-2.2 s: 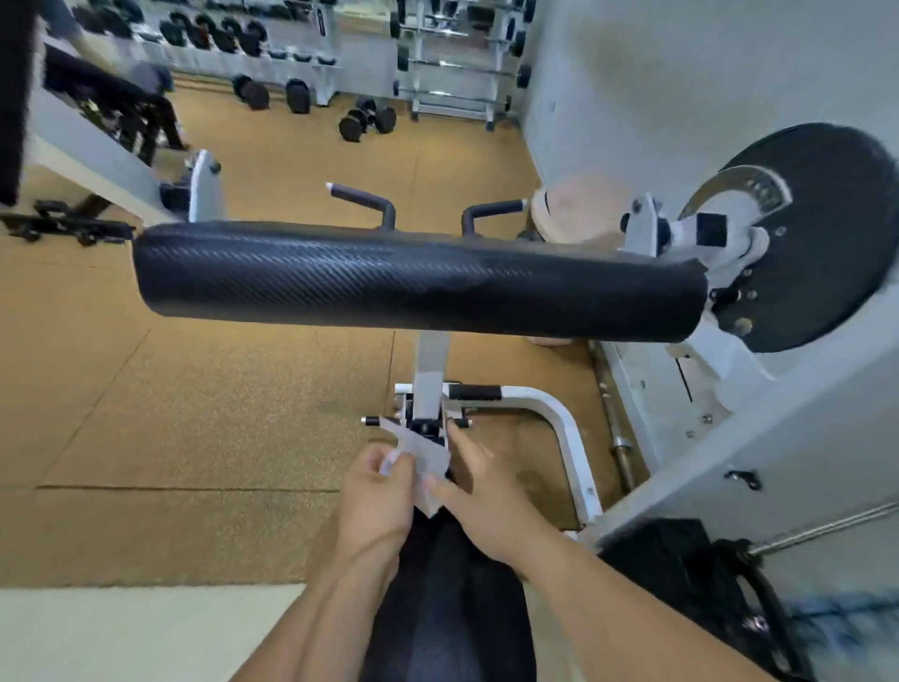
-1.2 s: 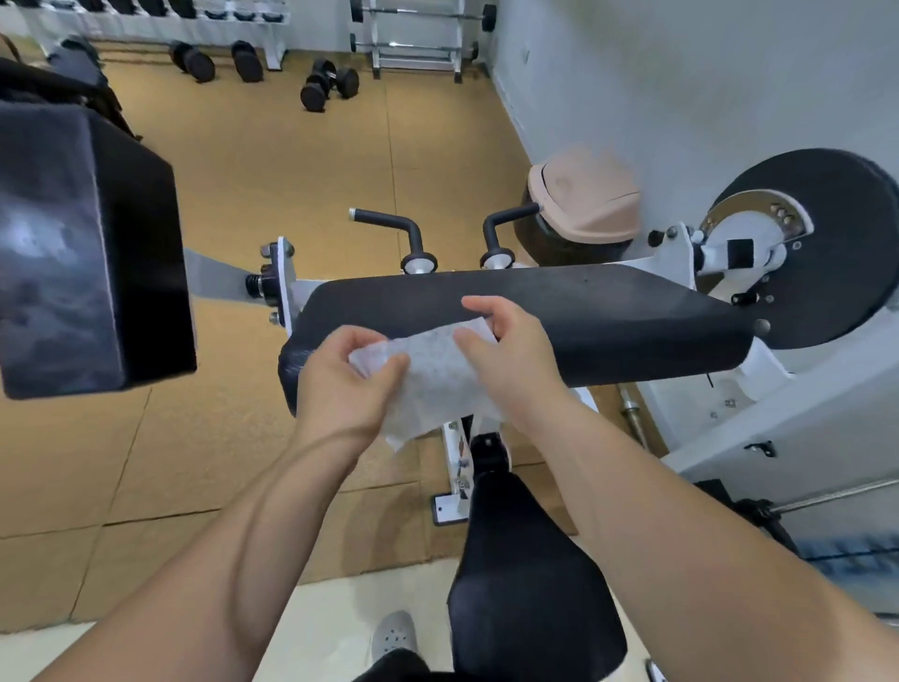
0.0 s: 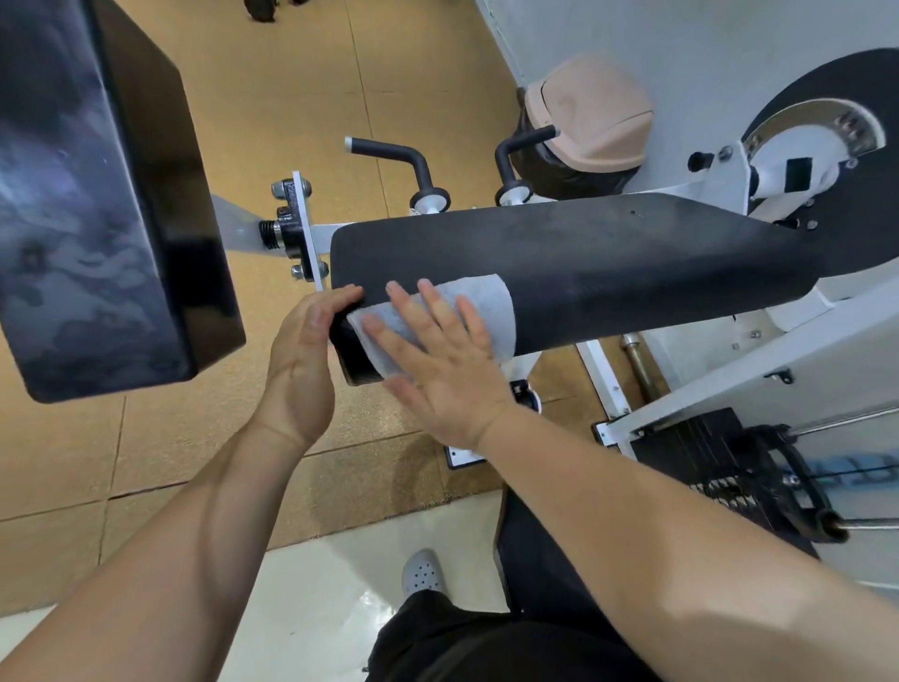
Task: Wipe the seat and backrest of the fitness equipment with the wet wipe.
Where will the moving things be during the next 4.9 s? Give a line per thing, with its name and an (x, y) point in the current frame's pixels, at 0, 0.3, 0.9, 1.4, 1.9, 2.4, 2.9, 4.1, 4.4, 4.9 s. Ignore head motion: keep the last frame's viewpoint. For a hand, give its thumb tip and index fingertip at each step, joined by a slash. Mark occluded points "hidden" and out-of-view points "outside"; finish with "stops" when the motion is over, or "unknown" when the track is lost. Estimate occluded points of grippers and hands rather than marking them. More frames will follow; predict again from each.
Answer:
white wet wipe: (438, 323) (530, 304) (575, 297) (494, 311) (746, 277) (714, 288) (752, 282) (719, 279) (803, 259) (744, 266)
left hand: (311, 303)/(362, 291) (308, 302)/(365, 295) (316, 309)/(367, 288) (381, 306)/(361, 278) (642, 272)/(598, 233) (674, 249)/(630, 226) (672, 252)/(628, 230) (680, 255)/(633, 234) (685, 254)/(637, 237) (691, 251)/(643, 232)
right hand: (385, 370)/(373, 311) (474, 297)/(474, 270) (517, 294)/(535, 258) (450, 355)/(440, 302) (694, 294)/(699, 248) (654, 317)/(683, 259) (704, 284)/(733, 240) (675, 304)/(688, 251) (791, 250)/(795, 224) (705, 292)/(704, 244)

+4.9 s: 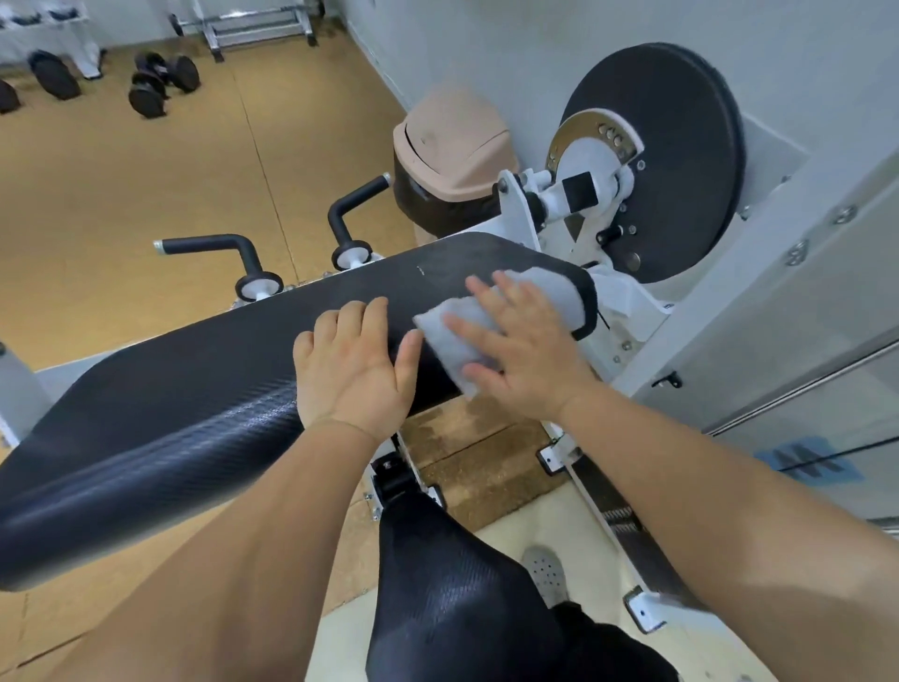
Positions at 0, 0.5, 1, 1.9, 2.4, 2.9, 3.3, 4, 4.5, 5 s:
white wet wipe: (499, 321) (559, 293) (604, 240) (568, 279) (566, 280) (565, 280) (609, 285) (620, 287) (601, 282) (573, 273)
left hand: (407, 329)/(379, 308) (507, 286)/(471, 268) (583, 257)/(546, 259) (579, 260)/(547, 254) (582, 261)/(549, 253) (580, 261)/(549, 252) (606, 263)/(577, 254) (623, 265)/(583, 263) (610, 246)/(585, 254) (572, 251)/(543, 251)
right hand: (467, 356)/(449, 306) (560, 314)/(541, 281) (611, 241)/(598, 221) (546, 284)/(540, 273) (551, 291)/(553, 259) (573, 280)/(568, 262) (599, 293)/(622, 271) (602, 304)/(637, 282) (548, 291)/(536, 274) (581, 278)/(566, 262)

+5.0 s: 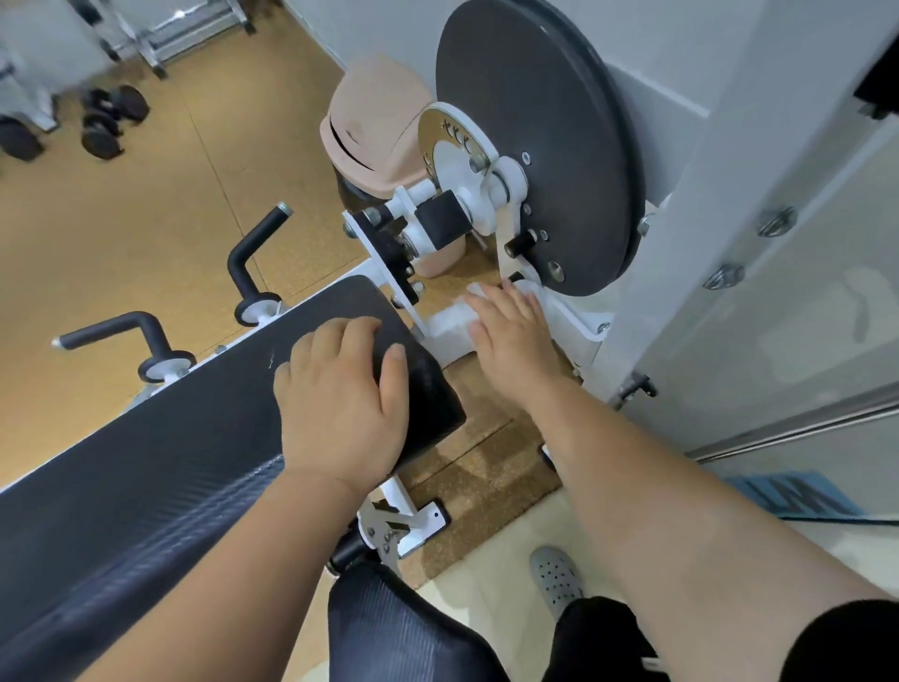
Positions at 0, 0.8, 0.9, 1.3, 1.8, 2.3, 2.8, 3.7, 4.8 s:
white wet wipe: (471, 312) (463, 517) (427, 633) outside outside outside outside outside outside
left hand: (390, 345)/(380, 330) (389, 602)/(401, 584) (370, 680)/(410, 678) outside outside outside outside unknown
right hand: (476, 320)/(463, 296) (501, 541)/(462, 489) (471, 667)/(420, 613) outside outside outside outside outside outside

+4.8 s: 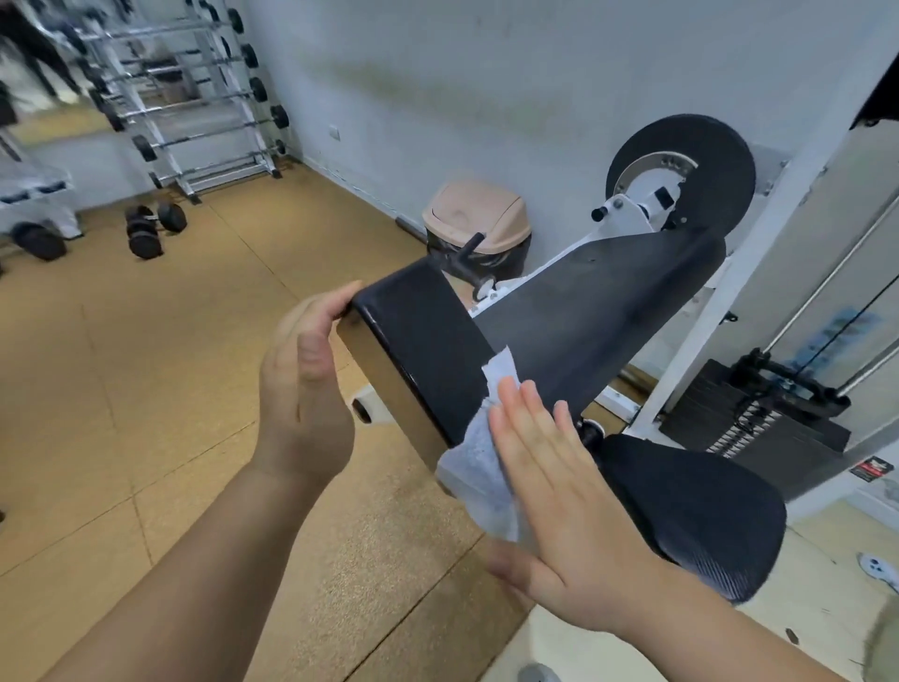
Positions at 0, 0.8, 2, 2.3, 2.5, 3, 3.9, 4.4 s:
white wet wipe: (485, 457) (480, 320) (535, 366) (521, 374) (451, 395) (466, 471) (540, 528) (530, 502)
left hand: (301, 314)/(356, 283) (445, 261)/(410, 251) (433, 276)/(406, 247) (347, 293)/(368, 245) (328, 300)/(373, 274) (407, 447)/(405, 336) (511, 561)/(519, 476) (460, 542)/(483, 444)
right hand: (473, 533)/(493, 403) (550, 313)/(438, 296) (575, 411)/(488, 326) (500, 437)/(465, 360) (409, 481)/(465, 345) (398, 524)/(495, 441) (546, 595)/(536, 463) (427, 574)/(520, 454)

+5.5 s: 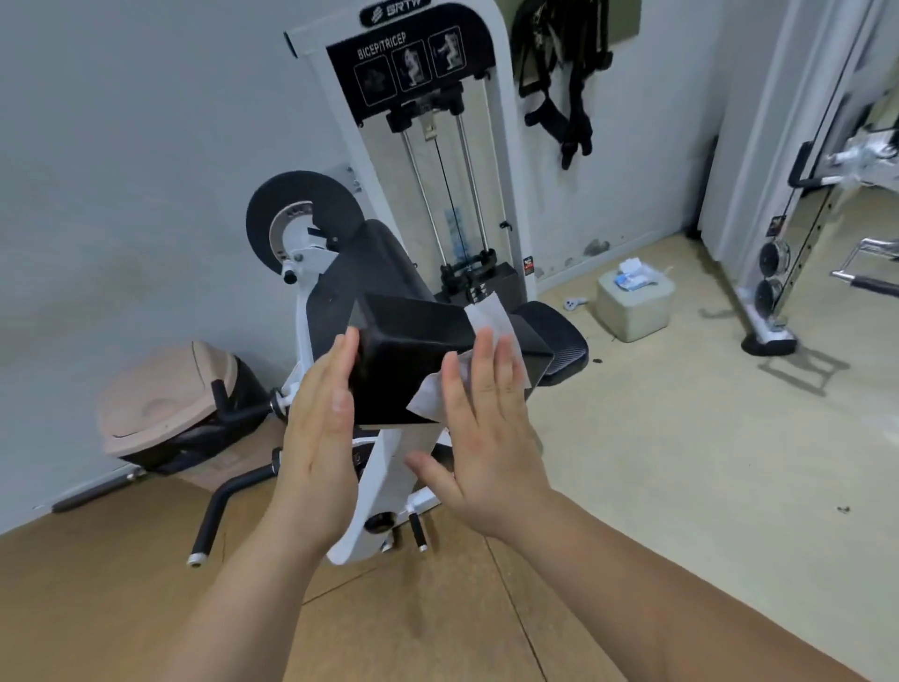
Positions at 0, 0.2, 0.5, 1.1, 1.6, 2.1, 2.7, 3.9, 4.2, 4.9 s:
white wet wipe: (471, 359) (475, 346) (434, 375) (398, 383) (429, 387) (368, 364) (355, 351) (374, 478) (415, 420) (388, 481)
left hand: (343, 384)/(353, 329) (320, 372)/(354, 328) (307, 379)/(354, 331) (292, 420)/(359, 349) (271, 392)/(355, 350) (269, 357)/(323, 336) (262, 334)/(341, 339) (295, 457)/(361, 438) (307, 461)/(361, 440) (308, 459)/(359, 441)
right hand: (409, 440)/(461, 347) (412, 409)/(486, 332) (350, 428)/(440, 357) (311, 411)/(421, 367) (334, 416)/(441, 375) (271, 431)/(373, 354) (303, 434)/(341, 355) (326, 514)/(365, 464) (366, 462)/(405, 412) (341, 529)/(375, 470)

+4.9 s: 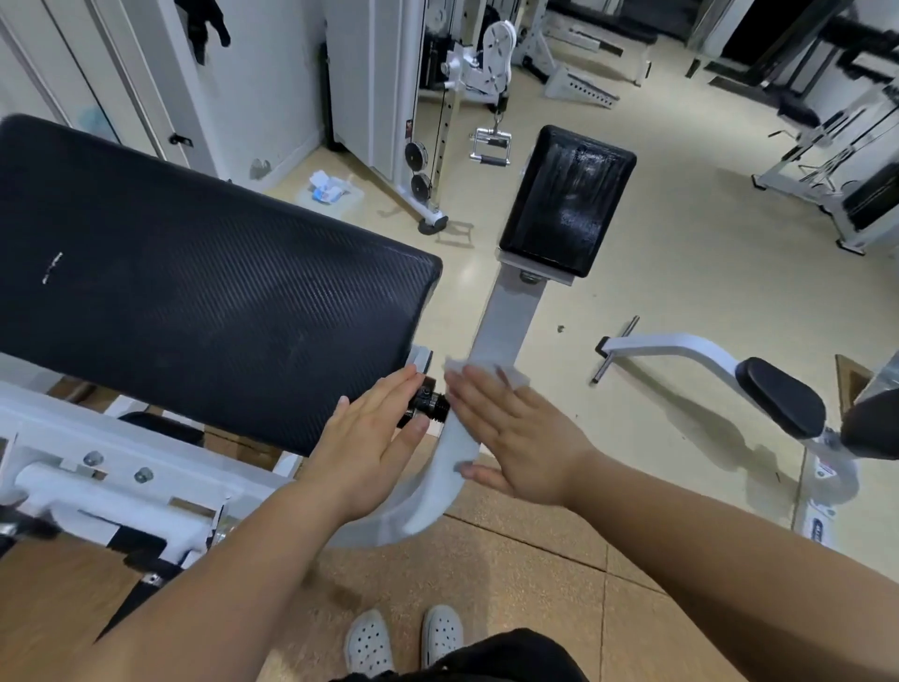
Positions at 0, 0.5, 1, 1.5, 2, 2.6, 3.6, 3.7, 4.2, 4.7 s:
white wet wipe: (486, 378) (475, 383) (493, 311) (488, 299) (482, 304) hidden (390, 388) (389, 394) (540, 348) (546, 322)
left hand: (420, 412)/(422, 370) (428, 418)/(415, 369) (387, 360)/(397, 330) (377, 366)/(389, 340) (362, 360)/(385, 336) (342, 376)/(366, 350) (345, 369)/(369, 351) (344, 364)/(367, 347) (478, 401)/(468, 355) (487, 371)/(501, 361)
right hand: (462, 461)/(457, 385) (453, 469)/(448, 389) (454, 395)/(479, 332) (438, 377)/(495, 329) (475, 353)/(481, 337) (332, 448)/(405, 403) (384, 441)/(385, 399) (406, 434)/(386, 408) (549, 384)/(548, 344) (515, 360)/(529, 320)

